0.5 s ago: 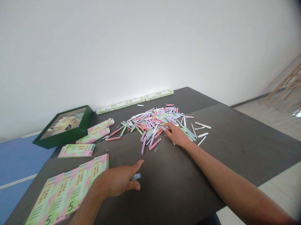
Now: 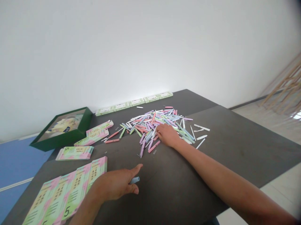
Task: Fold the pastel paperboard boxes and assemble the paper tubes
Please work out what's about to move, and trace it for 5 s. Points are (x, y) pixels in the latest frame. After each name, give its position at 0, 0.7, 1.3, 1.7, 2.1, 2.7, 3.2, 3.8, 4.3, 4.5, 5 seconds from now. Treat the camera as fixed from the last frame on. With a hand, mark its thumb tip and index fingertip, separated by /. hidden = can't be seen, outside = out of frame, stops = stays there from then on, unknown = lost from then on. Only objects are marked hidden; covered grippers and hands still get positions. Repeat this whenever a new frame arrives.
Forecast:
light blue tapered tube: (135, 180) (133, 180) (133, 181) (134, 182) (135, 183) (132, 179) (132, 179) (128, 181) (130, 178) (119, 188) (115, 210)
light blue tube: hidden hidden (159, 141) (166, 134) (172, 134) (157, 154) (155, 151) (157, 148) (166, 146) (161, 176) outside
left hand: (135, 190)/(141, 165) (133, 190)/(140, 164) (135, 190)/(141, 167) (134, 192)/(141, 168) (135, 192)/(142, 169) (133, 189)/(140, 167) (134, 190)/(140, 168) (135, 188)/(139, 168) (128, 191)/(134, 169) (123, 200)/(128, 176) (118, 222)/(127, 191)
right hand: (158, 133)/(158, 132) (148, 137)/(147, 135) (160, 138)/(159, 136) (167, 134)/(163, 128) (165, 135)/(163, 136) (160, 154)/(156, 151) (157, 152)/(156, 148) (155, 153)/(154, 152) (155, 176)/(151, 174) unknown

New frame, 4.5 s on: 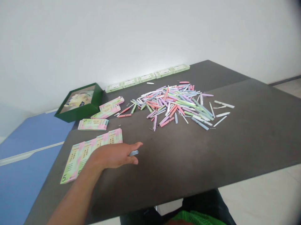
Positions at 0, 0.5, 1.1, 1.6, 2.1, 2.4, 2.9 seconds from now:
light blue tapered tube: (134, 153) (132, 169) (128, 158) (131, 155) (132, 155) (132, 155) (135, 156)
light blue tube: (172, 148) (157, 205) (202, 148) (174, 113) (175, 111) (175, 111) (173, 119)
left hand: (138, 162)/(141, 145) (135, 177)/(141, 156) (131, 164)/(138, 148) (133, 159)/(141, 144) (135, 159)/(142, 145) (135, 160)/(142, 146) (138, 161)/(144, 147)

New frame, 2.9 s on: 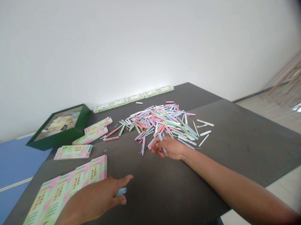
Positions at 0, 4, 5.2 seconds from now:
light blue tapered tube: (121, 191) (126, 199) (124, 196)
light blue tube: (162, 142) (169, 133) (170, 138)
left hand: (123, 198)/(132, 177) (126, 205)/(134, 186) (125, 203)/(133, 184)
right hand: (156, 147)/(153, 148) (163, 133)/(164, 134) (175, 128)/(171, 125)

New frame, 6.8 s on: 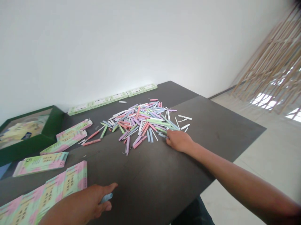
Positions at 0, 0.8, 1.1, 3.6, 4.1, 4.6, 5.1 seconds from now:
light blue tapered tube: (107, 198) (108, 196) (108, 197) (114, 167) (117, 165) (119, 162) (129, 158)
light blue tube: (163, 136) (156, 144) (147, 146) (124, 153) (113, 177) (125, 148) (130, 143)
left hand: (109, 205)/(117, 186) (109, 205)/(117, 188) (109, 207)/(117, 190) (117, 175)/(122, 156) unknown
right hand: (168, 139)/(169, 137) (154, 136)/(154, 143) (144, 141)/(144, 142) (118, 170)/(118, 169) (112, 181)/(110, 169) (123, 161)/(121, 160) (130, 153)/(131, 150)

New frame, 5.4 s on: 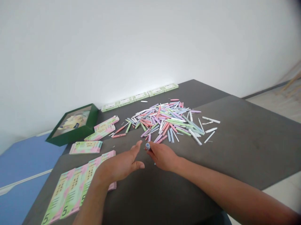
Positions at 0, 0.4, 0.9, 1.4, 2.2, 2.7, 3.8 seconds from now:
light blue tapered tube: (155, 163) (169, 157) (168, 168) stops
light blue tube: (148, 147) (143, 163) (142, 163) (143, 154) (147, 155) (148, 155) (148, 157)
left hand: (145, 164)/(142, 143) (153, 171)/(152, 140) (152, 168)/(152, 144) (149, 161)/(153, 144) (151, 165)/(151, 161) (152, 166)/(154, 162) (153, 167)/(153, 162)
right hand: (148, 154)/(148, 152) (144, 169)/(141, 165) (153, 156)/(150, 153) (155, 146)/(153, 143) (152, 152)/(151, 152) stops

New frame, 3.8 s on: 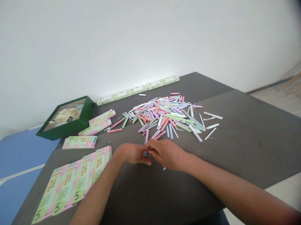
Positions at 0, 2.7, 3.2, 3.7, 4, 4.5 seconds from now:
light blue tube: (145, 154) (146, 155) (145, 155) (146, 147) (152, 138) hidden
left hand: (150, 165)/(151, 159) (150, 167)/(149, 165) (150, 167)/(150, 162) (147, 155)/(151, 154) (148, 155)/(148, 139) (143, 164)/(144, 146)
right hand: (150, 152)/(147, 150) (150, 157)/(144, 154) (150, 157)/(148, 152) (147, 152)/(147, 149) (158, 134)/(158, 133) (168, 122)/(165, 126)

